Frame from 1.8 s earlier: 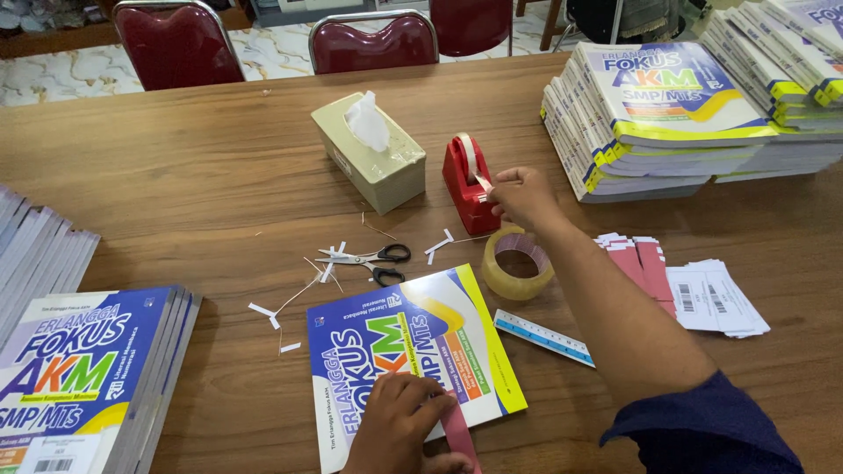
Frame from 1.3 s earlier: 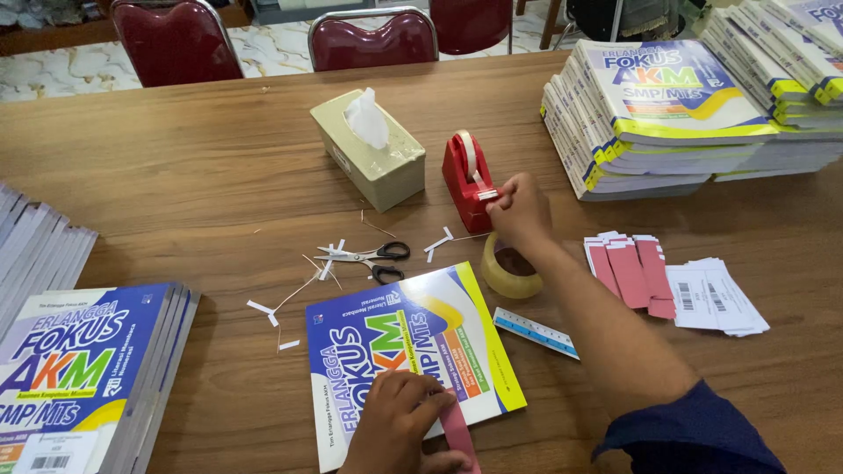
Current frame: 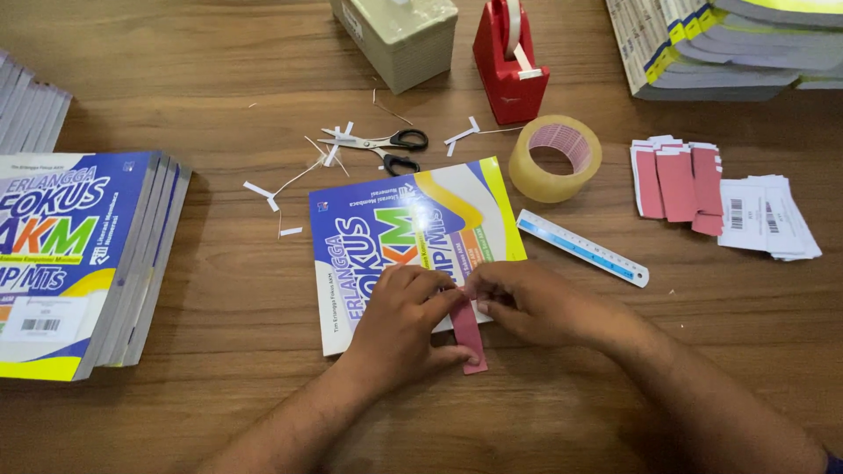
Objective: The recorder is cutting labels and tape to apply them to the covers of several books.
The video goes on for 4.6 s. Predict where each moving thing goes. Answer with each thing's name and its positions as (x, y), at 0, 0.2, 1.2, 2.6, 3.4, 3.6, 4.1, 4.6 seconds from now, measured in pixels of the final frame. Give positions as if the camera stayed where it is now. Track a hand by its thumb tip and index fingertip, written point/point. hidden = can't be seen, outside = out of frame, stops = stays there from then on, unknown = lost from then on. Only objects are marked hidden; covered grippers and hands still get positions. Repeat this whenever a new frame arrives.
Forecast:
blue, white and yellow Fokus AKM book: (415, 253) (415, 253) (415, 253) (433, 224) (471, 223) stops
roll of clear packing tape: (555, 158) (555, 158) (555, 158) (572, 188) (579, 251) (573, 257) (579, 298) (594, 362)
pink paper label strip: (468, 332) (462, 329) (458, 333) (543, 296) stops
left hand: (473, 356)/(463, 296) (474, 353)/(461, 296) (473, 354)/(458, 296) (441, 317)/(435, 224) (543, 286)/(564, 253) (545, 291)/(561, 264) (545, 291)/(543, 282) (537, 384)/(595, 366)
right hand: (488, 311)/(476, 304) (485, 311)/(465, 287) (483, 298)/(475, 268) (621, 187)/(597, 185) (561, 319)/(580, 245) (568, 319)/(576, 251) (596, 301)/(571, 263) (592, 320)/(557, 304)

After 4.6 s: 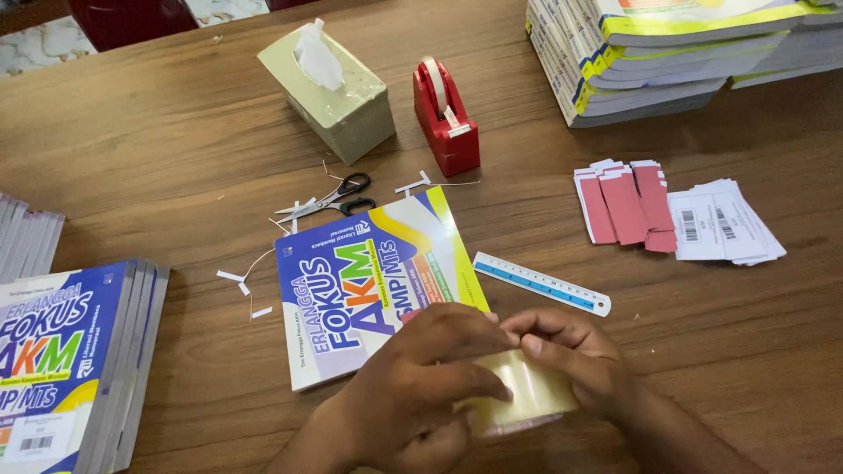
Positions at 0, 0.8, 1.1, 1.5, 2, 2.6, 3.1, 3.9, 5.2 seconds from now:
blue, white and yellow Fokus AKM book: (375, 286) (375, 286) (375, 286) (375, 282) (375, 271) (382, 269) stops
roll of clear packing tape: (520, 392) (535, 443) (532, 442) (475, 428) (505, 451) (482, 459) outside outside (479, 427)
left hand: (455, 423)/(501, 398) (501, 452)/(504, 442) (503, 433)/(510, 428) (460, 414)/(465, 412) (480, 430)/(488, 419) (440, 434)/(437, 421) (431, 448)/(429, 448) (429, 453)/(424, 460) (414, 305)/(417, 307)
right hand: (533, 348)/(502, 337) (512, 383)/(462, 368) (508, 380)/(477, 376) (501, 333)/(484, 288) (482, 302)/(480, 267) outside/(468, 428) outside outside outside/(497, 462)

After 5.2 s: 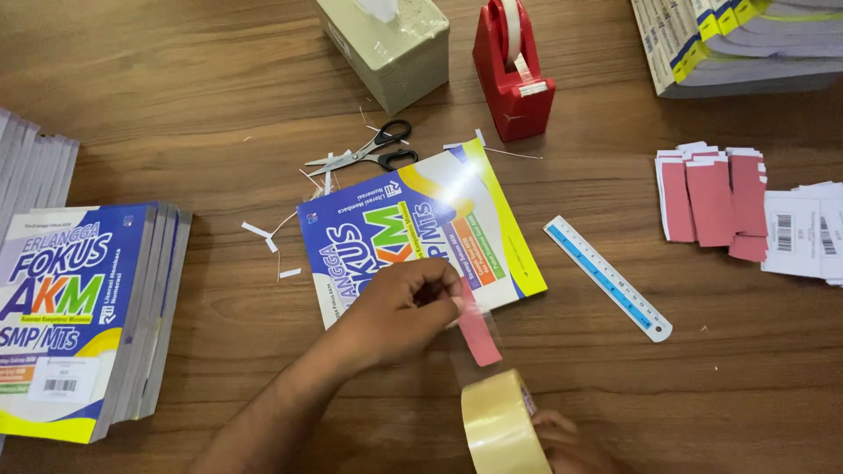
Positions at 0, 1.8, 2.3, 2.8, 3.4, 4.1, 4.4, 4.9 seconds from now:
roll of clear packing tape: (504, 429) (523, 427) (523, 426) (524, 425) (522, 421) (523, 400) (523, 387) (530, 392)
left hand: (453, 309)/(457, 311) (457, 280)/(444, 263) (454, 279)/(448, 265) (458, 283)/(447, 277) (455, 290)/(467, 281) (441, 316)/(465, 272) (457, 372)/(463, 283) (451, 377)/(466, 294)
right hand: (527, 470)/(512, 448) (550, 468)/(532, 424) unknown

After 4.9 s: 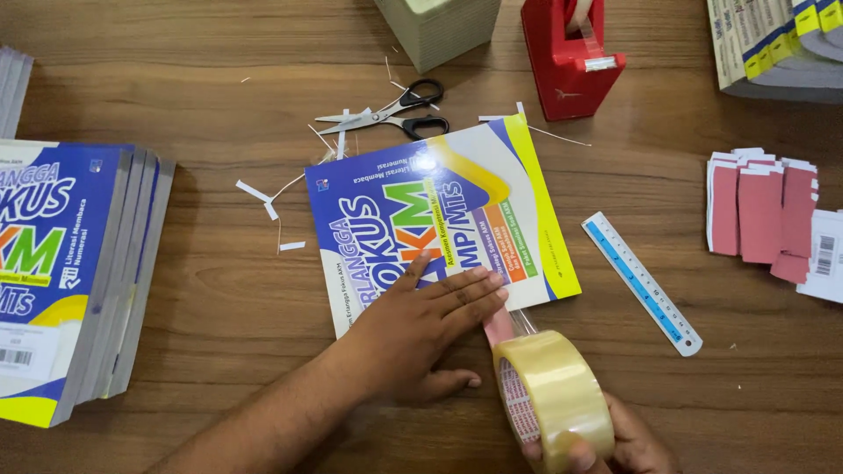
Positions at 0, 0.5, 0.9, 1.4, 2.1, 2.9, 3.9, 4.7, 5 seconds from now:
blue, white and yellow Fokus AKM book: (439, 230) (439, 230) (439, 230) (439, 230) (439, 230) (447, 227) (519, 399) (494, 369) (488, 363)
roll of clear packing tape: (551, 399) (538, 434) (534, 436) (533, 439) (535, 437) (541, 428) outside (527, 355) (522, 349)
pink paper label strip: (498, 324) (498, 324) (498, 324) (498, 324) (498, 324) (499, 311) (561, 366) (491, 276) (486, 276)
left hand: (474, 380)/(501, 293) (482, 374)/(510, 298) (476, 373)/(506, 285) (473, 385)/(505, 298) (467, 345)/(499, 293) (462, 325)/(469, 300) (551, 458)/(527, 430) (475, 364)/(505, 243) (469, 356)/(504, 253)
right hand: (572, 450)/(563, 391) outside/(540, 429) outside/(523, 444) outside/(516, 441) outside/(529, 438) outside/(545, 428) outside/(597, 434) (524, 436)/(529, 370) (525, 429)/(523, 374)

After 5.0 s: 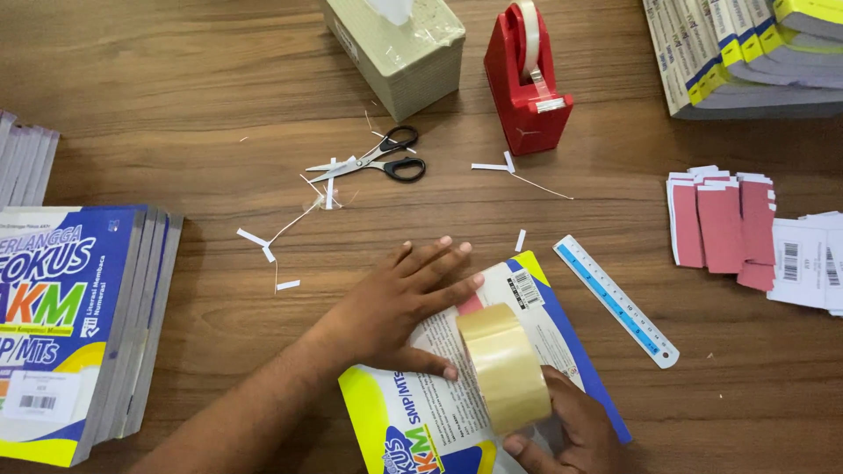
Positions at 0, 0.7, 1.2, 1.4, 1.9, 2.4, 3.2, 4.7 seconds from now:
blue, white and yellow Fokus AKM book: (474, 384) (477, 389) (464, 392) (473, 402) (478, 421) (528, 425) (537, 373) (508, 338)
roll of clear packing tape: (503, 369) (499, 352) (502, 353) (500, 352) (454, 332) (491, 355) (485, 352) (487, 385)
black-handled scissors: (365, 161) (365, 161) (365, 161) (365, 161) (365, 161) (365, 161) (365, 161) (433, 196)
pink paper label strip: (468, 302) (462, 292) (461, 298) (456, 305) (383, 370) (434, 429) (495, 462) (475, 423)
left hand: (453, 379)/(478, 279) (459, 365)/(470, 298) (451, 364)/(423, 253) (438, 358)/(408, 287) (408, 430)/(369, 394) outside/(457, 472) outside/(458, 431) (488, 461)/(478, 324)
right hand: (510, 447)/(506, 393) (521, 431)/(510, 375) (519, 438)/(523, 366) (489, 446)/(516, 364) (480, 358)/(488, 319) (523, 360)/(530, 320) (500, 329)/(489, 309) (468, 235)/(472, 182)

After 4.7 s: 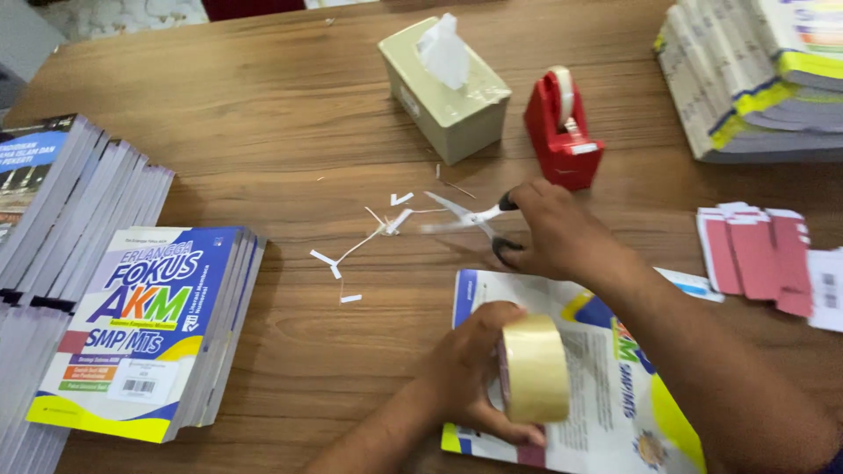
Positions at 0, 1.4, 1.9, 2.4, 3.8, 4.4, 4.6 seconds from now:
roll of clear packing tape: (532, 369) (519, 326) (519, 328) (520, 328) (520, 326) stops
black-handled scissors: (479, 219) (622, 403) (583, 394) (575, 396) (582, 392) (579, 394) (583, 401)
left hand: (534, 439)/(523, 314) (531, 386)/(503, 278) (532, 390)/(504, 279) (533, 388)/(505, 279) (532, 391)/(505, 279) (531, 371)/(503, 274) (527, 364)/(501, 276)
right hand: (507, 255)/(511, 210) (683, 465)/(665, 404) (646, 436)/(632, 397) (637, 443)/(632, 401) (637, 423)/(653, 406) (635, 452)/(653, 406) (635, 467)/(655, 412)

